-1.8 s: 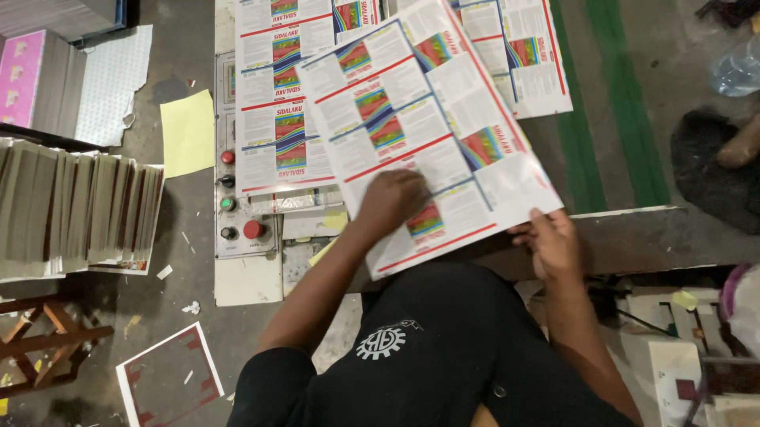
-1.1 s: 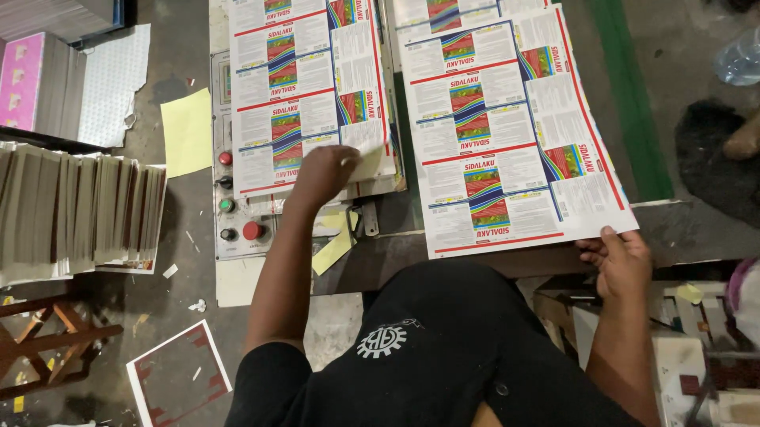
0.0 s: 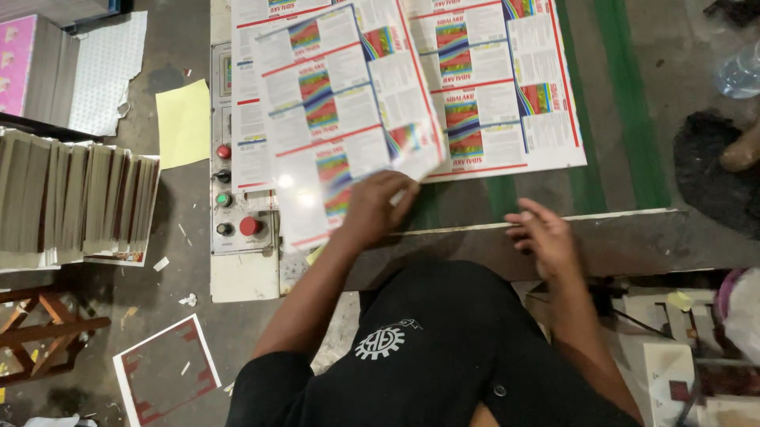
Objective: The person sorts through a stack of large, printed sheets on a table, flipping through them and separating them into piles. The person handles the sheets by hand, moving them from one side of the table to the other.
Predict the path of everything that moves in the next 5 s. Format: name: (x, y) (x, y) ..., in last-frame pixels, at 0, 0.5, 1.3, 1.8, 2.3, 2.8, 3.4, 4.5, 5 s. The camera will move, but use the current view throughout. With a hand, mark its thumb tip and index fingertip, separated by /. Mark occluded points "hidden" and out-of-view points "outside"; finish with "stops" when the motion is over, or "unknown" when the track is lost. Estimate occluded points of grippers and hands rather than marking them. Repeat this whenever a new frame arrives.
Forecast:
printed label sheet: (344, 116) (405, 136) (529, 140) (508, 121) (498, 54) (498, 54) (498, 54) hidden hidden
printed label sheet: (252, 95) (252, 95) (325, 76) (330, 82) (326, 97) (403, 138) (519, 144) (498, 7) (498, 7)
printed label sheet: hidden hidden hidden hidden (307, 74) (307, 74) (307, 74) (323, 91) (379, 138)
left hand: (412, 186)/(409, 187) (427, 202)/(424, 193) (356, 157)/(357, 153) (362, 151)/(359, 153) (389, 176)/(386, 176) (462, 226)/(458, 219) (374, 181)/(365, 155) (377, 172)/(374, 172) (469, 228)/(464, 221)
right hand: (527, 215)/(524, 201) (522, 210)/(513, 204) (621, 239)/(616, 232) (589, 218)/(584, 213) (553, 214)/(554, 200) (497, 216)/(489, 209) (602, 234)/(598, 226) (579, 195)/(583, 184) (494, 222)/(481, 216)

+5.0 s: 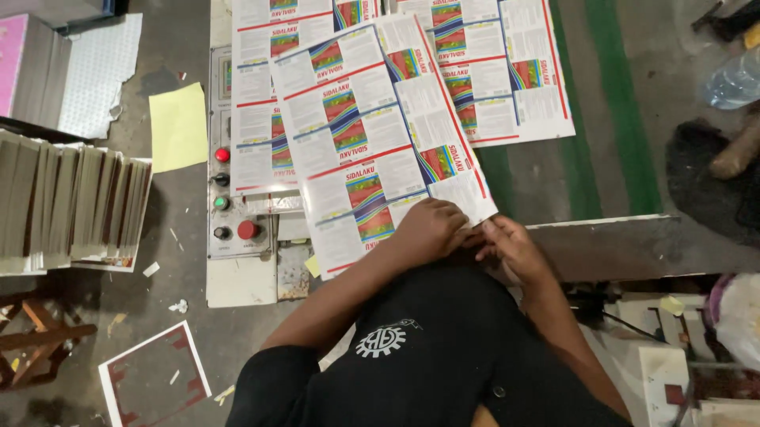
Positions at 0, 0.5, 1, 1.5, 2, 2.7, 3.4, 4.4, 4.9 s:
printed label sheet: (378, 140) (433, 143) (512, 142) (500, 119) (493, 51) (493, 51) (493, 51) hidden hidden
printed label sheet: (264, 77) (264, 77) (264, 77) (319, 83) (305, 85) (414, 142) (523, 143) (493, 42) (493, 42)
printed label sheet: hidden hidden hidden hidden hidden (282, 76) (317, 84) (301, 84) (341, 108)
left hand: (465, 233)/(459, 226) (407, 200)/(403, 194) (371, 183)/(359, 162) (353, 154)/(351, 156) (342, 146)/(339, 148) (435, 207)/(432, 198) (360, 169)/(363, 166) (343, 161)/(338, 163) (409, 180)/(407, 174)
right hand: (489, 227)/(476, 221) (546, 218)/(538, 214) (613, 243)/(605, 238) (589, 210)/(582, 206) (560, 216)/(561, 202) (514, 219)/(506, 216) (599, 244)/(594, 238) (557, 213)/(559, 198) (454, 226)/(452, 200)

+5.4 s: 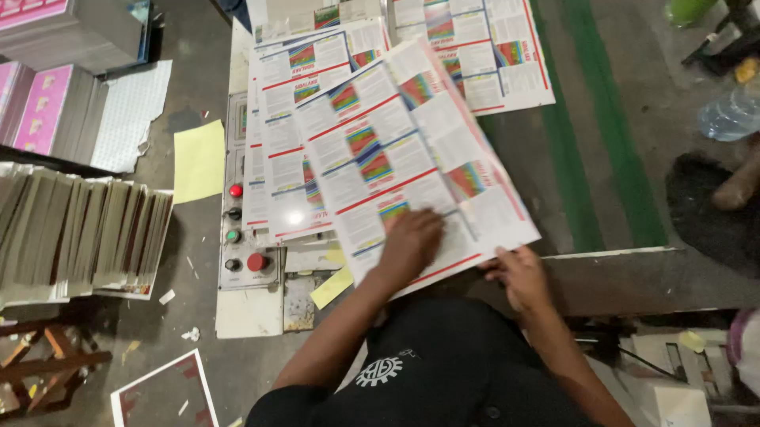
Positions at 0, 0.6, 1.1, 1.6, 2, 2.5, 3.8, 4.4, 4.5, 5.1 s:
printed label sheet: (410, 164) (510, 166) (485, 116) (468, 7) (468, 7) (468, 7) (468, 7) (468, 7) (468, 7) hidden
printed label sheet: (291, 130) (309, 127) (291, 130) (335, 170) (431, 163) (499, 189) (451, 24) stops
printed label sheet: hidden hidden hidden (220, 139) (220, 139) (237, 133) (458, 92) (442, 172) (450, 173) (452, 196)
printed label sheet: hidden hidden hidden hidden hidden hidden (309, 101) (309, 101) (309, 101) (303, 120)
left hand: (439, 240)/(441, 226) (331, 214)/(334, 207) (319, 206)/(320, 198) (424, 259)/(426, 243) (374, 213)/(361, 186) (345, 191)/(347, 190) (459, 223)/(459, 213) (374, 199)/(361, 174) (368, 204)/(351, 173) (333, 177)/(330, 179)
right hand: (499, 249)/(496, 246) (585, 257)/(583, 247) (551, 211)/(549, 205) (459, 235)/(454, 230) (545, 238)/(544, 232) (611, 283)/(608, 276) (492, 223)/(484, 213) (573, 228)/(574, 217) (584, 233)/(586, 222) (598, 270)/(598, 262)

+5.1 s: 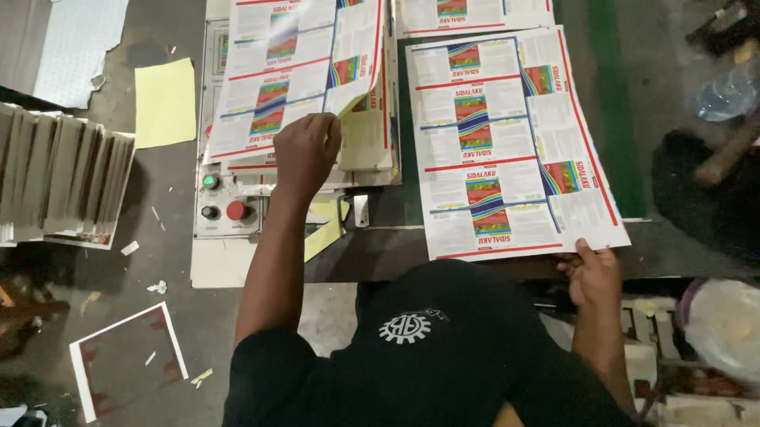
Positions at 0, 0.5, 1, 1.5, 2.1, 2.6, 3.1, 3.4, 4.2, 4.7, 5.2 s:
printed label sheet: (511, 145) (501, 101) (470, 19) (470, 19) (470, 19) (470, 19) hidden hidden hidden hidden hidden
printed label sheet: (303, 57) (316, 83) (311, 87) (321, 97) (399, 149) (469, 135) (463, 67) (435, 28) (435, 28) (435, 28) hidden
printed label sheet: hidden hidden (231, 67) (231, 67) (231, 67) (231, 67) (264, 72) (249, 71) (374, 110) (487, 141) (477, 112)
printed label sheet: hidden hidden hidden hidden hidden hidden hidden hidden (269, 76) (269, 76) (291, 82)
left hand: (336, 125)/(333, 127) (359, 161)/(357, 157) (358, 166)/(356, 162) (375, 168)/(374, 163) (411, 201)/(413, 195) (355, 172)/(339, 153) (334, 147)/(332, 147) (318, 126)/(309, 130) (401, 191)/(401, 184) (339, 182)/(333, 160) (329, 170)/(325, 173)
right hand: (578, 242)/(578, 234) (543, 194)/(539, 190) (515, 312)/(513, 304) (516, 302)/(513, 293) (509, 224)/(503, 220) (561, 234)/(560, 226) (544, 171)/(541, 167) (513, 200)/(515, 187) (487, 192)/(485, 184) (571, 236)/(571, 228) (555, 195)/(555, 186)

